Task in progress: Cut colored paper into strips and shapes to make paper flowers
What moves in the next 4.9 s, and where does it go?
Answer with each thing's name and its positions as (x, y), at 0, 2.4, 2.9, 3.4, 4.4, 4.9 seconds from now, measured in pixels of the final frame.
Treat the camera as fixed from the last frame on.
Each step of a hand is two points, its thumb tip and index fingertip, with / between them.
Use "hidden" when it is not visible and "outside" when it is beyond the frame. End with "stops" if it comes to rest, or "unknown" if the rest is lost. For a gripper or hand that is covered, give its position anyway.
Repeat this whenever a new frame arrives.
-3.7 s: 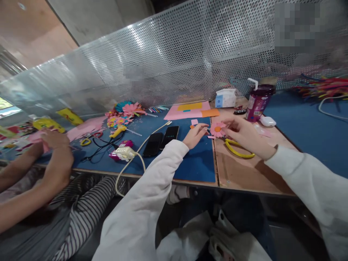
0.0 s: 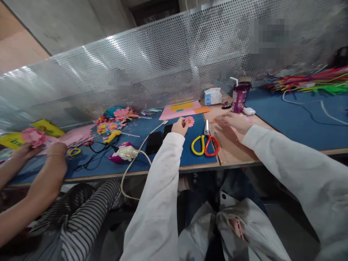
pink paper flower: (189, 122) (187, 122) (192, 123) (182, 124) (182, 127) (184, 128)
small orange paper strip: hidden hidden hidden (189, 125) (189, 125) (192, 117)
left hand: (188, 123)/(187, 123) (184, 122)/(185, 123) (190, 125)/(190, 126) (180, 124)/(181, 126) (180, 128)/(178, 123) (182, 127)/(182, 125)
right hand: (221, 120)/(217, 124) (218, 117)/(216, 122) (196, 125)/(194, 116) (198, 128)/(192, 128) (187, 122)/(192, 123) (191, 119)/(193, 121)

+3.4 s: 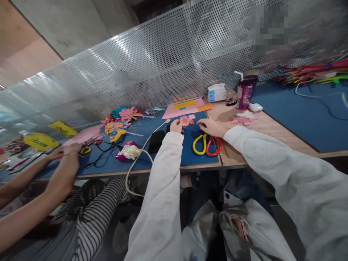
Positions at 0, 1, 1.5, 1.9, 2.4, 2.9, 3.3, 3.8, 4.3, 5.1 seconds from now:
small orange paper strip: (191, 123) (191, 122) (195, 114) (189, 117) (188, 117) (188, 118) (186, 117) (184, 115) stops
right hand: (201, 126)/(195, 125) (190, 120)/(195, 120) (193, 116)/(195, 118) (189, 119)/(191, 120) (187, 113)/(190, 119) (190, 117)/(191, 120) stops

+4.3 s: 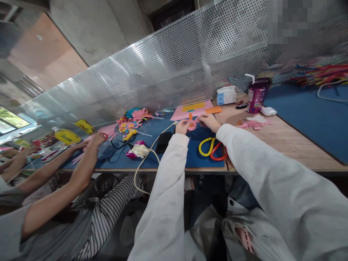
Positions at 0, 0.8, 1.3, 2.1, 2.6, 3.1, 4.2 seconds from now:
right hand: (198, 119)/(198, 121) (197, 119)/(197, 121) (198, 118)/(198, 120) (204, 113)/(200, 116) (211, 114)/(207, 115) (210, 114)/(206, 115) (197, 117)/(198, 119)

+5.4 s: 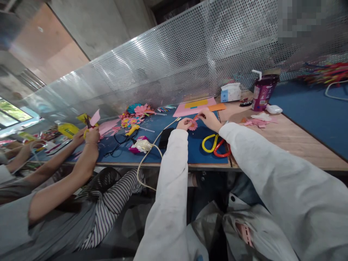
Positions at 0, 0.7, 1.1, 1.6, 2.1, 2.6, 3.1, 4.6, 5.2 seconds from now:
orange paper sheet: (217, 107) (217, 107) (217, 107) (217, 107) (214, 108) (218, 105) (198, 113) (189, 113) (187, 113)
small pink paper petal: (197, 117) (198, 118) (199, 125) stops
left hand: (194, 122)/(193, 121) (194, 123)/(194, 121) (191, 123)/(193, 123) (192, 122)/(194, 123) (194, 122)/(195, 124) (197, 122)/(196, 125) (189, 109)/(198, 113) (187, 117)/(188, 117) (185, 116)/(184, 116)

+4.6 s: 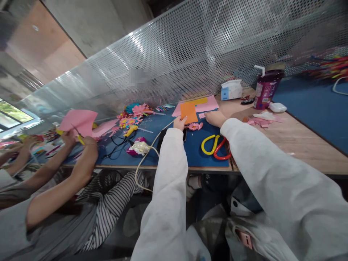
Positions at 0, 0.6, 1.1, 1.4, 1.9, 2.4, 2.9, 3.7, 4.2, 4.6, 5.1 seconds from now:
right hand: (207, 118)/(206, 117) (202, 117)/(200, 115) (198, 121)/(195, 116) (198, 121)/(194, 118) (197, 121)/(192, 116) (197, 121)/(196, 120) (196, 124)/(195, 123) (197, 122)/(196, 121) (196, 122)/(193, 123) (195, 123)/(191, 123) (195, 122)/(189, 120)

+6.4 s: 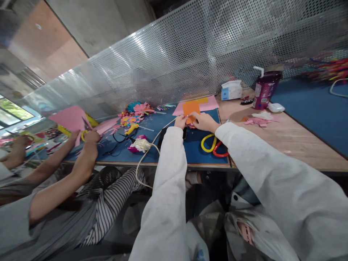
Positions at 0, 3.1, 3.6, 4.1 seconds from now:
scissors with red and yellow handles: (216, 141) hidden (211, 115) hidden
orange paper sheet: (191, 109) (190, 109) (202, 110) (208, 112)
left hand: (188, 116)/(190, 115) (188, 115)/(190, 114) (199, 116)/(202, 116) (206, 118)/(204, 121)

